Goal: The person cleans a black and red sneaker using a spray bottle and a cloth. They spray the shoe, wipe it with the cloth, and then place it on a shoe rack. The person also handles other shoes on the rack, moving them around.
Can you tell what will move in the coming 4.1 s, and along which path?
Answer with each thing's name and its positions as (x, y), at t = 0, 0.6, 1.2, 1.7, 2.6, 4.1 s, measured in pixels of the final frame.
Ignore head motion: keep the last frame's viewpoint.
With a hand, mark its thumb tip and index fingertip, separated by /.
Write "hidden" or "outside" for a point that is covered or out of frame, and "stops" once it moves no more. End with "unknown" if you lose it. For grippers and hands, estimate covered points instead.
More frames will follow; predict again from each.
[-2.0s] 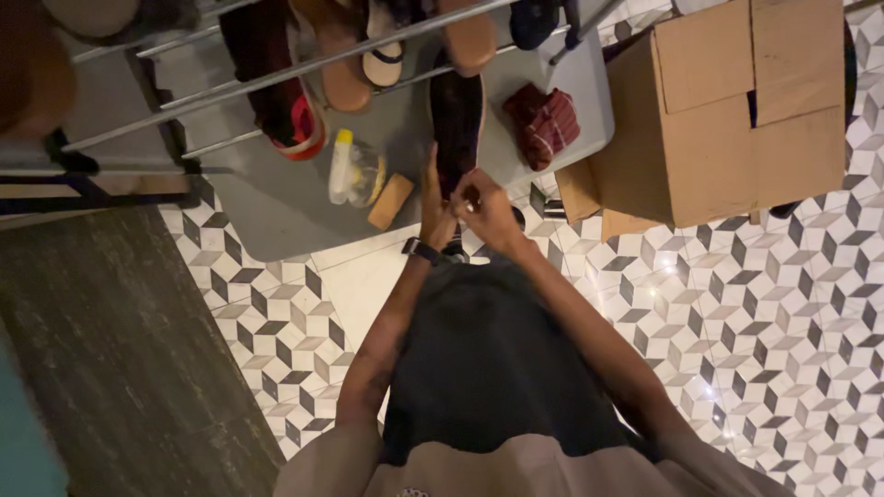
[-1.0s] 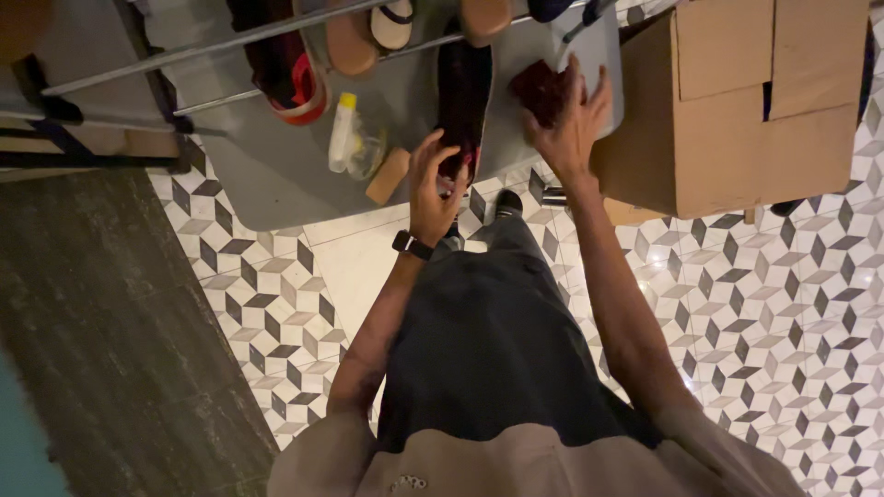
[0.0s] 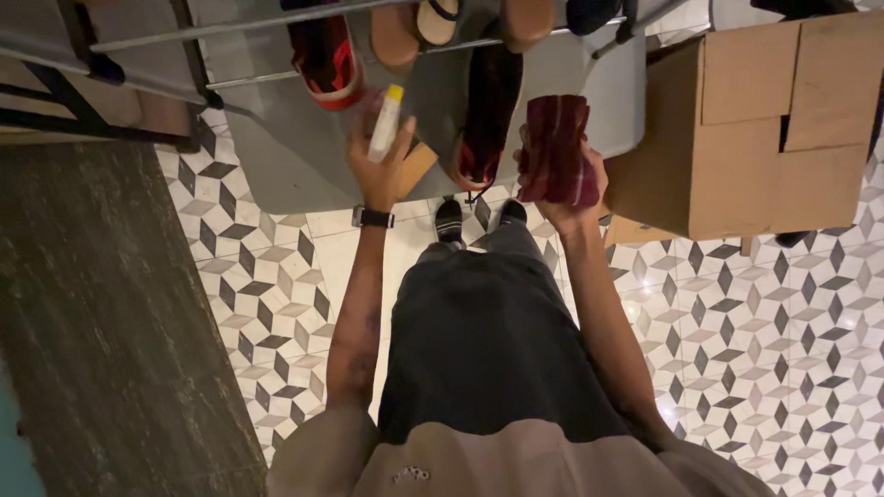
clear spray bottle with yellow nozzle: (385, 130) (414, 143) (524, 187) (525, 182) (523, 184) (511, 174)
left hand: (410, 124)/(378, 94) (432, 124)/(421, 109) (541, 193)/(528, 183) (542, 186)/(523, 173) (539, 190)/(520, 173) (529, 178)/(505, 170)
right hand: (588, 141)/(542, 119) (598, 147)/(554, 125) (590, 148)/(571, 127) (586, 148)/(559, 125) (584, 144)/(562, 128) (581, 151)/(555, 135)

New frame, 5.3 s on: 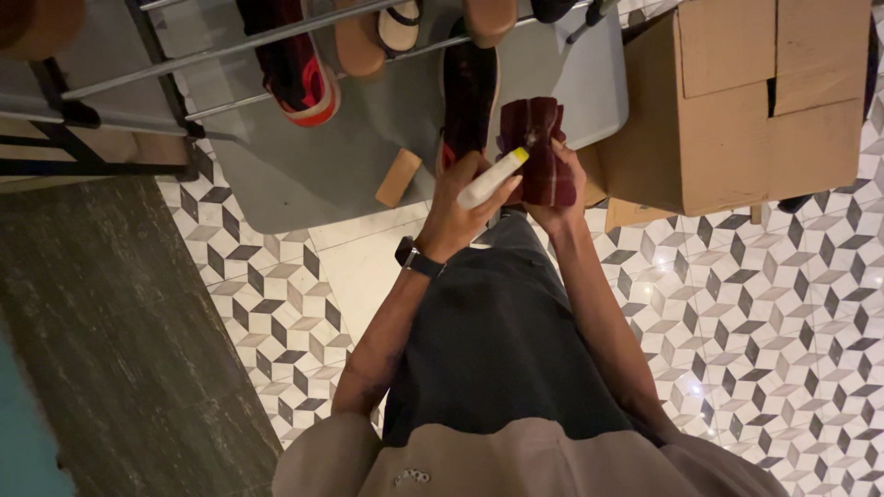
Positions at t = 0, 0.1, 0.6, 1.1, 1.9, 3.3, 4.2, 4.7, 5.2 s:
black and red sneaker: (468, 108) (468, 108) (468, 108) (468, 108) (468, 108) (468, 108) (470, 113) (515, 113) (508, 114)
maroon plaid cloth: (536, 150) (538, 150) (542, 151) (538, 152) (536, 152) (541, 160) (560, 162) (569, 139) (548, 123)
clear spray bottle with yellow nozzle: (490, 181) (492, 178) (493, 181) (490, 176) (478, 176) (409, 111) stops
left hand: (518, 179)/(497, 174) (519, 181)/(499, 171) (519, 181)/(498, 178) (516, 177)/(493, 170) (504, 183)/(486, 160) (435, 129)/(381, 97) (458, 163)/(448, 149) (456, 143)/(455, 144) (455, 147)/(456, 156)
right hand: (558, 140)/(536, 127) (560, 142)/(532, 129) (564, 143)/(538, 127) (562, 144)/(535, 128) (558, 140)/(530, 125) (565, 153)/(536, 133) (579, 158)/(563, 137) (568, 133)/(579, 121) (534, 126)/(550, 108)

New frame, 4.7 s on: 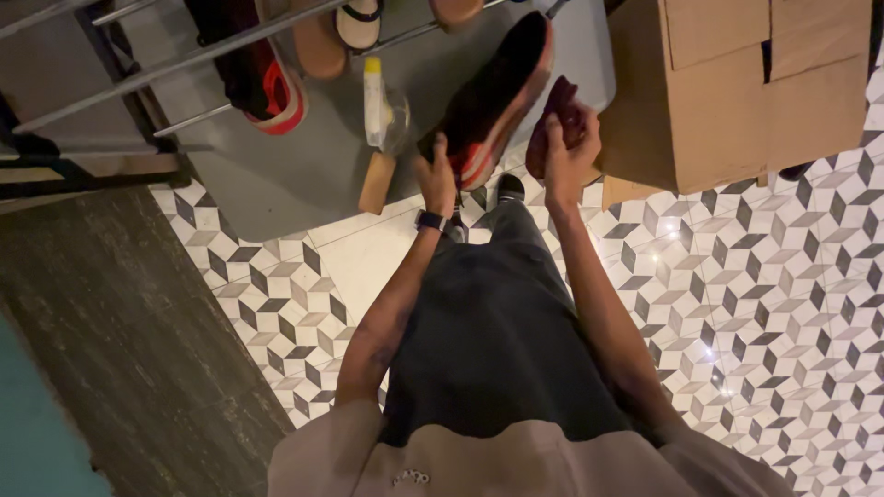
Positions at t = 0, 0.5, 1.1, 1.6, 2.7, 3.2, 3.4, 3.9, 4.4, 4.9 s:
maroon plaid cloth: (555, 124) (532, 109) (528, 89) (540, 63) (469, 140) (497, 116) (467, 153) (482, 127) (475, 143) (462, 190)
right hand: (553, 118)/(564, 103) (518, 113)/(533, 93) (517, 94)/(529, 73) (527, 76)/(539, 53) (474, 167)/(469, 147) (490, 137)/(489, 117) (481, 178)/(468, 164) (486, 152)/(480, 131) (480, 170)/(473, 152) (469, 208)/(459, 198)

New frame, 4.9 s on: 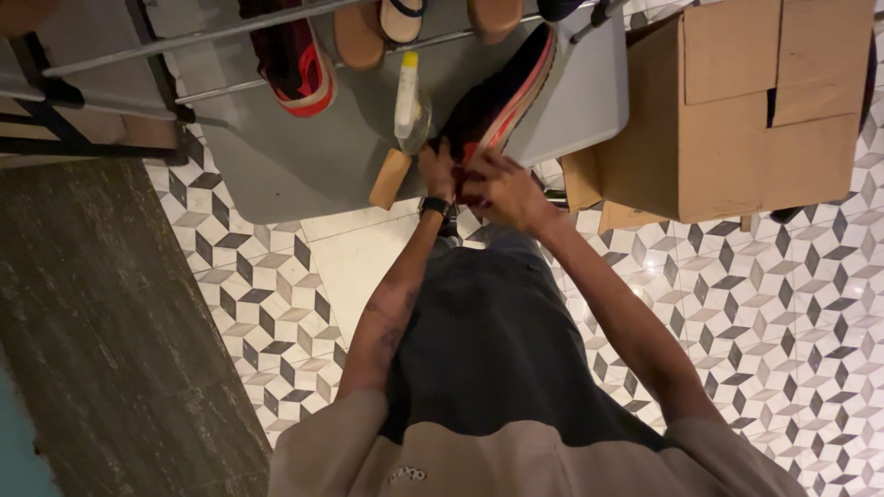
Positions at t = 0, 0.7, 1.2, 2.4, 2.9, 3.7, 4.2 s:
maroon plaid cloth: (472, 188) (475, 185) (522, 108) (481, 157) (532, 107) (546, 65) (523, 118)
right hand: (477, 206)/(469, 195) (480, 204)/(470, 194) (515, 123)/(517, 105) (495, 182)/(486, 168) (516, 130)/(552, 74) (541, 68)/(568, 44) (521, 130)/(536, 110)

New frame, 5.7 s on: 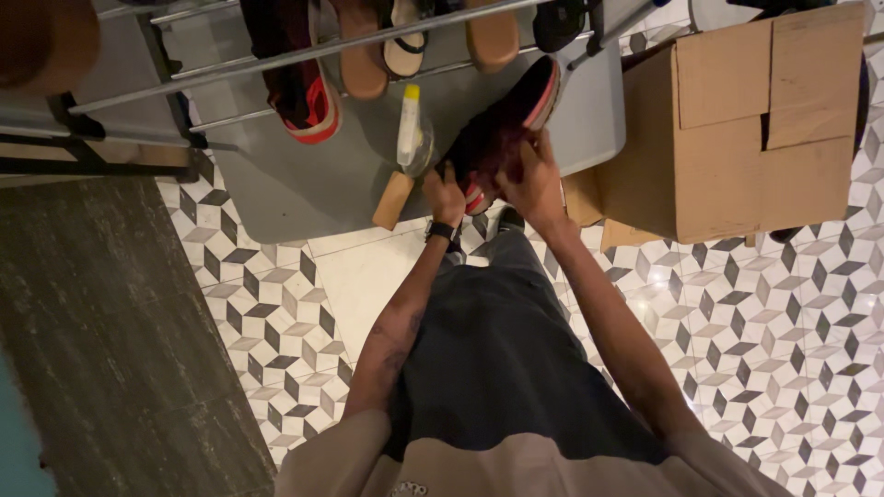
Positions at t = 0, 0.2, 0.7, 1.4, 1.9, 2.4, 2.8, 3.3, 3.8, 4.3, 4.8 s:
maroon plaid cloth: (504, 160) (540, 135) (533, 123) (551, 102) (481, 191) (503, 158) (485, 194) (476, 208) (504, 163) (489, 191) (475, 216)
right hand: (506, 169)/(518, 146) (527, 147)/(542, 126) (525, 140)/(537, 118) (546, 108)/(563, 88) (485, 205)/(491, 178) (504, 173)/(515, 147) (489, 211)/(493, 181) (479, 230)/(476, 203) (506, 176)/(516, 148) (494, 203)/(496, 173) (483, 238)/(472, 214)

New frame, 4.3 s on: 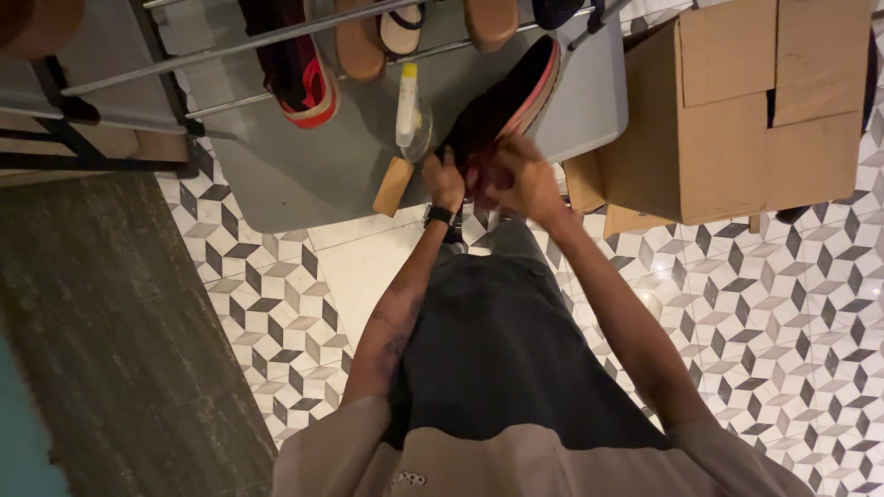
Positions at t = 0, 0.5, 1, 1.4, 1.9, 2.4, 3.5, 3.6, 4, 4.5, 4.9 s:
maroon plaid cloth: (488, 177) (474, 202) (522, 138) (480, 192) (509, 139) (528, 127) (562, 74) (556, 79) (504, 149) (569, 68) (503, 145)
right hand: (492, 189)/(494, 158) (482, 225)/(471, 201) (520, 155)/(528, 128) (479, 214)/(477, 186) (505, 158)/(512, 132) (524, 145)/(533, 124) (568, 54)/(580, 48) (558, 76)/(573, 66) (506, 162)/(518, 135) (567, 51)/(588, 29) (504, 160)/(515, 142)

